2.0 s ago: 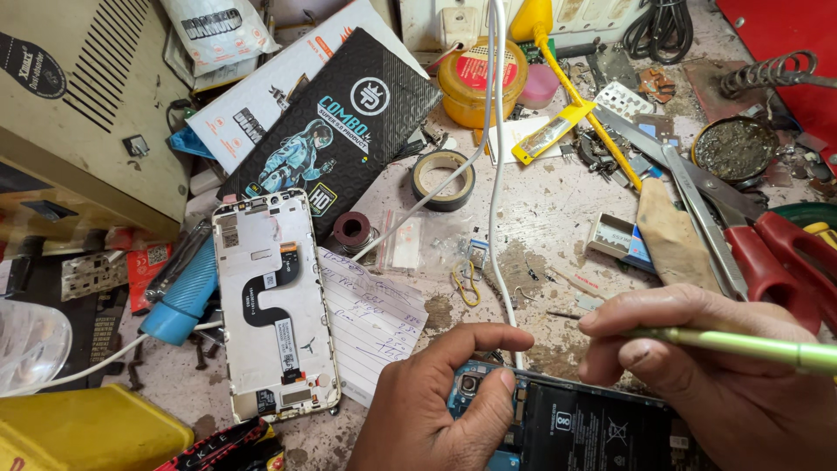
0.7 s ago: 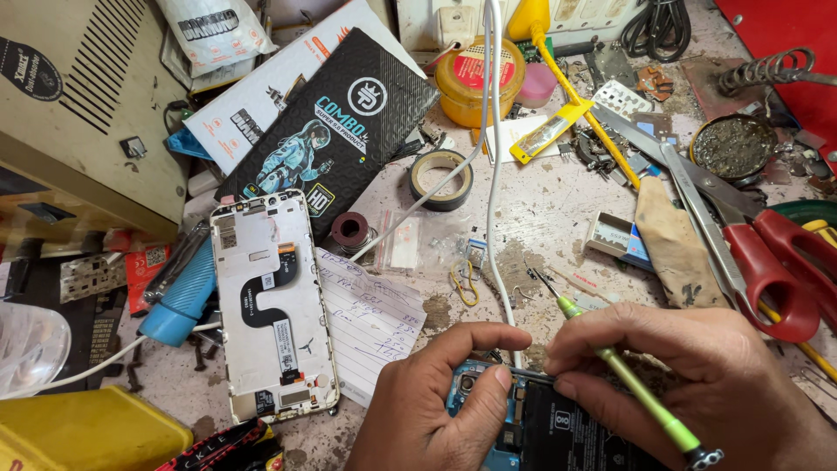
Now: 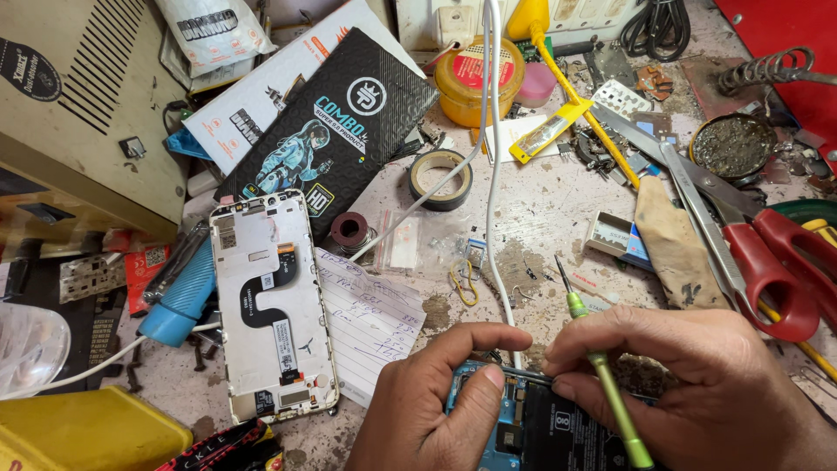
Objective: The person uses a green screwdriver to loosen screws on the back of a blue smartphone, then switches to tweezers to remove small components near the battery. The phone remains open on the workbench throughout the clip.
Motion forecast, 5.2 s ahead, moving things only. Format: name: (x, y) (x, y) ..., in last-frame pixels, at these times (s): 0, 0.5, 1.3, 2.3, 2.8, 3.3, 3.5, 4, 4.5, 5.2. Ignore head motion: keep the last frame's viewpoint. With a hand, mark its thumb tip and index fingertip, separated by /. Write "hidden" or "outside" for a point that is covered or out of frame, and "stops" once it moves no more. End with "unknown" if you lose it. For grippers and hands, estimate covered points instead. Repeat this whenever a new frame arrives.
left hand: (492, 370)/(519, 344) (498, 376)/(519, 344) (483, 380)/(519, 346) (488, 400)/(533, 370) (486, 401)/(535, 359) (490, 400)/(539, 356) (487, 408)/(537, 345) (488, 397)/(526, 328) (492, 402)/(531, 333) (526, 394)/(527, 322)
right hand: (567, 395)/(562, 361) (570, 396)/(563, 361) (572, 401)/(567, 366) (570, 408)/(568, 373) (571, 406)/(572, 374) (577, 410)/(577, 375) (577, 407)/(574, 372) (579, 412)/(572, 372) (575, 414)/(575, 373) (581, 414)/(584, 374)

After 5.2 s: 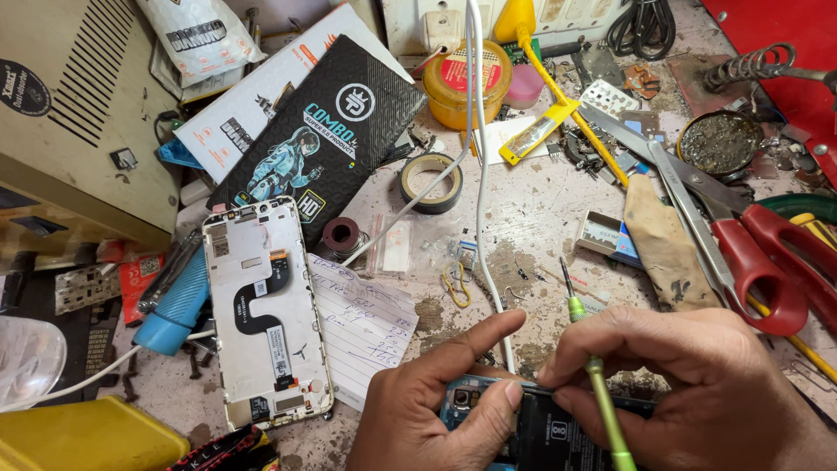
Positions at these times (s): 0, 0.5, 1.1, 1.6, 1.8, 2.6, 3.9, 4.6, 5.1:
green screwdriver: (596, 374) (706, 297) (663, 307) (657, 316) (657, 317) (667, 367) (763, 205) (691, 198) (691, 198)
blue smartphone with exposed battery: (558, 433) (569, 431) (568, 428) (570, 428) (569, 428) (563, 431) outside outside (555, 391)
metal tweezers: (691, 217) (691, 217) (691, 217) (691, 217) (691, 217) (691, 217) (699, 230) (704, 287) (682, 305)
tan cloth with zigzag edges: (664, 245) (664, 245) (664, 245) (664, 245) (664, 245) (664, 245) (685, 299) (584, 211) (584, 211)
left hand: (514, 394)/(515, 323) (509, 395)/(506, 311) (512, 394)/(507, 307) (511, 391)/(510, 311) (511, 392)/(509, 314) (508, 394)/(508, 323) (535, 464)/(525, 380) (509, 414)/(510, 348) (515, 377)/(508, 316)
right hand: (567, 413)/(569, 373) (633, 317)/(592, 292) (616, 367)/(610, 350) (603, 372)/(596, 356) (602, 369)/(596, 356) (587, 396)/(585, 371) (700, 268)/(725, 253) (690, 296)/(686, 253) (667, 321)/(666, 291)

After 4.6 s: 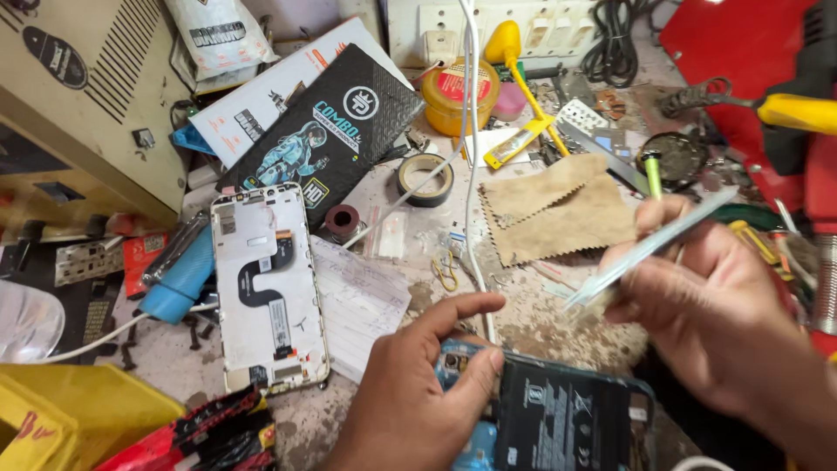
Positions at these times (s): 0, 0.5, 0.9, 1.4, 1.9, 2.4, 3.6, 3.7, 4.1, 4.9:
blue smartphone with exposed battery: (547, 413) (533, 345) (541, 369) (538, 367) (538, 367) (539, 369) (530, 366) stops
metal tweezers: (651, 247) (637, 270) (609, 268) (656, 299) (652, 310) (652, 313) (624, 311) (621, 314) (619, 317) (614, 318)
thin metal strip: hidden hidden hidden hidden hidden (513, 348) (517, 310) stops
left hand: (495, 357)/(496, 307) (500, 332)/(494, 287) (492, 355)/(497, 287) (489, 358)/(495, 288) (486, 351)/(493, 288) (488, 356)/(492, 287) (480, 352)/(482, 285) (481, 352)/(482, 286) (478, 353)/(484, 291) (476, 353)/(489, 302)
right hand: (642, 257)/(639, 225) (627, 292)/(626, 269) (618, 318)/(606, 274) (618, 345)/(629, 304) (610, 347)/(627, 318) (611, 345)/(630, 321) (595, 337)/(614, 319) (588, 338)/(609, 320) stops

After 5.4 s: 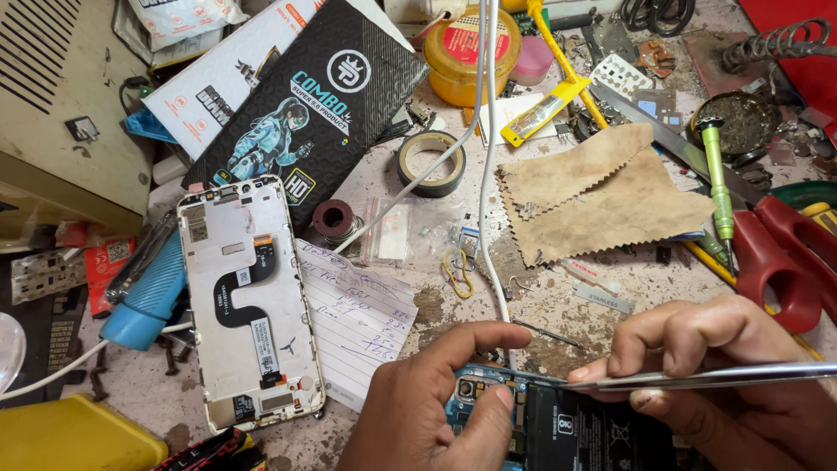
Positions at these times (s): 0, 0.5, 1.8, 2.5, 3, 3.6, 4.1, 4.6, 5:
metal tweezers: (706, 378) (704, 379) (682, 385) (687, 408) (691, 423) (693, 423) (693, 421) stops
left hand: (490, 401)/(511, 354) (490, 378)/(521, 360) (511, 418)/(518, 342) (494, 394)/(524, 350) (500, 401)/(518, 348) (501, 401)/(523, 377) (512, 398)/(527, 383) (509, 398)/(527, 383) (509, 400)/(527, 367)
right hand: (651, 391)/(670, 367) (648, 388)/(667, 367) (616, 401)/(646, 378) (613, 408)/(647, 378) (601, 416)/(624, 384) (602, 415)/(625, 388) (608, 417)/(631, 394) (608, 415)/(634, 392) (605, 416)/(629, 386)

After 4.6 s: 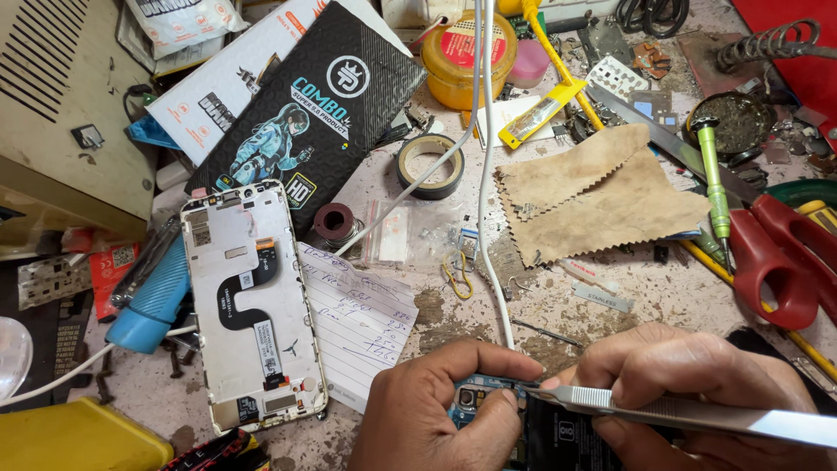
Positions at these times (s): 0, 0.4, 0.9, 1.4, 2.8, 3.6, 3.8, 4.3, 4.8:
blue smartphone with exposed battery: (566, 432) (566, 432) (562, 431) (562, 431) (567, 433) (576, 450) stops
metal tweezers: (691, 413) (691, 410) (683, 393) (684, 398) (699, 381) (744, 356) (740, 348) stops
left hand: (508, 396)/(526, 381) (508, 398)/(526, 365) (496, 396)/(506, 338) (495, 395)/(508, 339) (499, 400)/(520, 350) (510, 401)/(525, 368) stops
right hand: (605, 411)/(630, 388) (602, 412)/(625, 382) (599, 396)/(629, 367) (593, 410)/(622, 377) (629, 397)/(662, 360) (720, 378)/(666, 374) (694, 360)/(681, 344) (700, 351)/(680, 337) (705, 355)/(686, 337)

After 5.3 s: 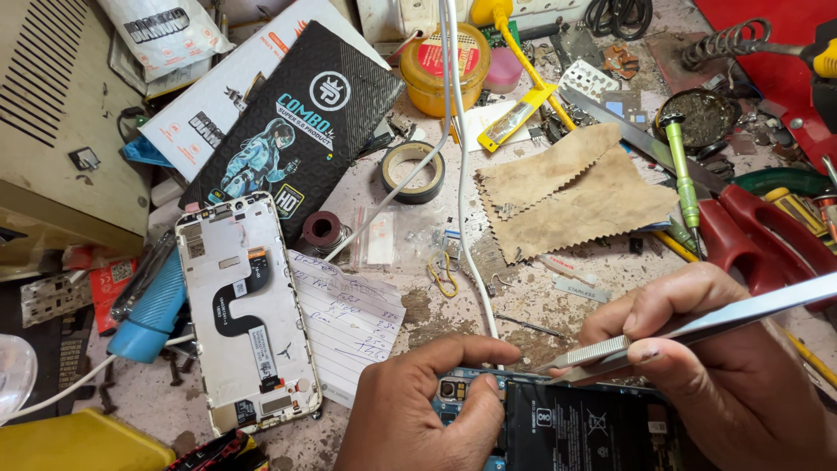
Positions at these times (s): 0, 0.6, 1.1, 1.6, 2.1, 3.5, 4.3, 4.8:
blue smartphone with exposed battery: (552, 424) (552, 424) (552, 426) (553, 425) (554, 428) (543, 450) (541, 419) (540, 420)
metal tweezers: (691, 328) (687, 316) (685, 308) (685, 309) (715, 297) (614, 391) (621, 380) (608, 386)
thin metal strip: (528, 326) (528, 326) (528, 326) (528, 326) (528, 326) (529, 375) (533, 371) (529, 385)
left hand: (489, 385)/(511, 362) (480, 393)/(503, 349) (484, 391)/(506, 348) (484, 394)/(504, 346) (476, 401)/(504, 339) (452, 411)/(492, 361) (476, 391)/(501, 341) (477, 400)/(494, 328)
right hand: (656, 350)/(646, 330) (652, 341)/(633, 318) (646, 332)/(627, 315) (647, 334)/(626, 313) (710, 308)/(671, 300) (586, 411)/(579, 378) (592, 401)/(582, 379) (585, 401)/(560, 363)

